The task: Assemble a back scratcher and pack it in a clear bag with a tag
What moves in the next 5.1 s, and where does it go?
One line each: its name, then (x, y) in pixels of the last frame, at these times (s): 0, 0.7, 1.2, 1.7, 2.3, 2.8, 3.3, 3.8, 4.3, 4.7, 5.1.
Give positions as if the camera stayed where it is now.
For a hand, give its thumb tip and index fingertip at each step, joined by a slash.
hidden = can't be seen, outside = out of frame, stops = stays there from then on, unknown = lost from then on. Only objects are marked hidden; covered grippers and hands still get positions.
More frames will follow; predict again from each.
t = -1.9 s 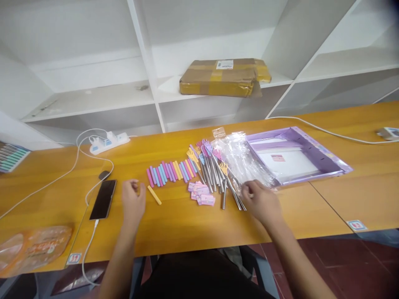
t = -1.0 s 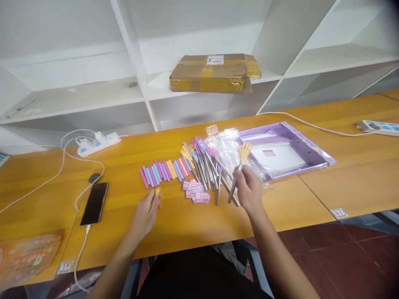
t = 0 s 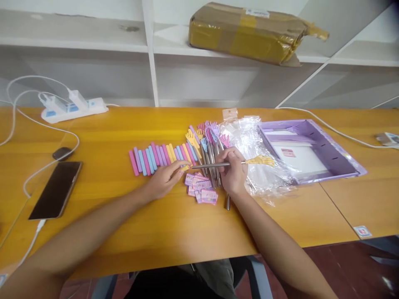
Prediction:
yellow handle sleeve: (185, 168) (186, 174) (186, 172) (186, 174) (187, 177) (185, 170) (187, 177) (186, 179) (181, 180) stops
telescopic metal rod with yellow claw: (228, 164) (223, 165) (225, 166) (226, 167) (217, 175) (213, 160) (217, 172) (213, 176) (206, 179) (202, 181) (200, 182)
left hand: (183, 171)/(189, 166) (185, 176)/(191, 171) (187, 175)/(186, 177) (187, 175)/(184, 182) (187, 179)/(186, 184) (188, 173)/(186, 173) (189, 179)/(188, 181) (188, 180)/(191, 180) (187, 182)/(188, 182) stops
right hand: (228, 151)/(223, 159) (220, 154)/(216, 161) (224, 154)/(211, 159) (225, 154)/(209, 163) (208, 164)/(193, 173) (251, 144)/(222, 154) (257, 142)/(233, 148) (227, 151)/(218, 160) (213, 158)/(208, 170) (205, 162)/(202, 175) (203, 163)/(199, 175)

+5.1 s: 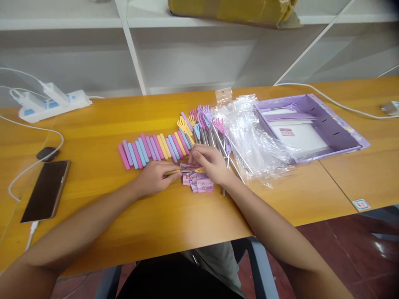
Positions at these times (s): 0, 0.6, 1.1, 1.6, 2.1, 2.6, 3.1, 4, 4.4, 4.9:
telescopic metal rod with yellow claw: (191, 171) (172, 159) (169, 165) (204, 145) (217, 162) (217, 163) (162, 165) (163, 160) (207, 153) (210, 160)
left hand: (180, 174)/(182, 173) (160, 164)/(152, 169) (153, 169)/(146, 166) (82, 134)/(88, 140) (93, 140)/(97, 147) (91, 141)/(95, 148) (128, 169)/(138, 169) (124, 158)/(127, 160) (60, 125)/(62, 141) (81, 136)/(81, 144)
right hand: (192, 151)/(191, 163) (181, 162)/(182, 151) (187, 167)/(189, 168) (318, 162)/(298, 159) (322, 185)/(311, 173) (324, 186)/(308, 176) (188, 167)/(186, 167) (193, 167)/(190, 165) (326, 169)/(306, 160) (318, 186)/(304, 173)

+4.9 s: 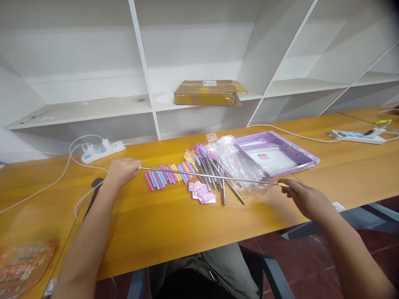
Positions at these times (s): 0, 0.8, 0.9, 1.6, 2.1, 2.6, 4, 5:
yellow handle sleeve: hidden hidden hidden hidden hidden hidden (176, 186) (175, 176)
telescopic metal rod with yellow claw: (211, 176) (206, 172) (197, 175) (188, 195) (190, 182) (219, 179) (186, 167) (173, 163)
left hand: (135, 165)/(133, 170) (150, 176)/(150, 178) (159, 182)/(161, 183) (175, 193)/(173, 196) (161, 176)/(160, 181) (145, 166)/(141, 171) (180, 183)/(180, 187) (174, 186)/(177, 185)
right hand: (291, 191)/(279, 183) (260, 176)/(251, 171) (231, 177)/(225, 175) (202, 198)/(202, 198) (222, 189)/(218, 189) (302, 195)/(290, 188) (247, 161)/(253, 157) (179, 173)/(181, 177)

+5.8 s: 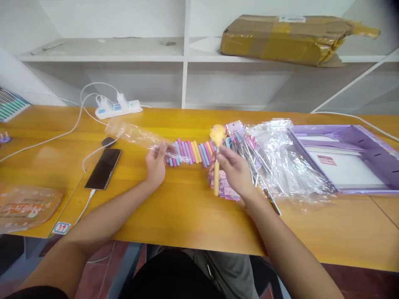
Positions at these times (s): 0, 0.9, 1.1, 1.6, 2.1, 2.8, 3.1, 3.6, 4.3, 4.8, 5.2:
yellow handle sleeve: (216, 179) hidden hidden (197, 159) (181, 161) (186, 167) (190, 177) (183, 213) (184, 239) stops
telescopic metal rod with yellow claw: (218, 142) (192, 161) (191, 162) (171, 147) (157, 143) (173, 141) (176, 144) (179, 177) (184, 196) stops
clear plastic bag: (142, 140) (152, 140) (160, 141) (154, 140) (167, 150) (176, 146) (180, 152) (182, 200) (185, 224) stops
left hand: (165, 145)/(167, 148) (172, 146)/(172, 147) (177, 151)/(178, 152) (161, 138)/(160, 145) (186, 161)/(187, 163) (198, 186)/(194, 180) (190, 171)/(193, 172) (179, 153)/(177, 154) (190, 165)/(182, 175) (188, 165)/(184, 175) (192, 164)/(186, 174)
right hand: (217, 155)/(211, 147) (202, 170)/(199, 150) (200, 171)/(199, 147) (211, 169)/(205, 162) (196, 173)/(196, 159) (191, 177)/(195, 167) (194, 185)/(199, 175) (222, 186)/(225, 177) (229, 183)/(230, 180) (227, 187)/(229, 177) (223, 179)/(226, 173)

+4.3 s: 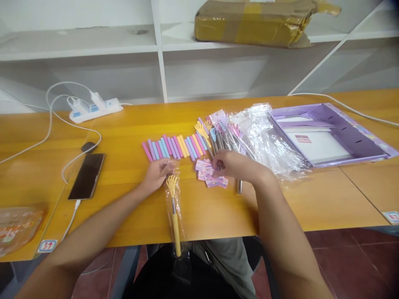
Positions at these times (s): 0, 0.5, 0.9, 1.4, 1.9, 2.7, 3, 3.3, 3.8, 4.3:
yellow handle sleeve: (176, 235) (175, 237) (176, 237) (176, 245) (178, 246) (181, 242) (181, 242) (182, 244) (183, 237) (185, 234)
telescopic metal rod with yellow claw: (173, 193) (174, 194) (175, 194) (178, 201) (180, 202) (182, 199) (182, 199) (183, 199) (185, 194) (185, 192)
clear plastic bag: (176, 220) (176, 220) (177, 220) (178, 228) (179, 227) (182, 223) (182, 223) (183, 225) (184, 219) (186, 218)
pink paper tag: hidden hidden (211, 165) (194, 164) (184, 159) (181, 167) (181, 168) (184, 170) (186, 167) (184, 164)
left hand: (175, 162)/(170, 172) (174, 162)/(172, 172) (177, 160)/(174, 170) (182, 166)/(178, 176) (184, 175)/(186, 165) (185, 173)/(186, 168) (184, 172)/(185, 168) (185, 174)/(183, 157) (185, 172)/(183, 154) (183, 171)/(182, 163)
right hand: (217, 173)/(217, 170) (215, 177)/(216, 167) (210, 170)/(213, 164) (191, 161)/(196, 160) (188, 162)/(184, 151) (187, 167)/(178, 160) (189, 167)/(178, 161) (189, 160)/(187, 160) (192, 156)/(190, 154) (184, 167)/(185, 165)

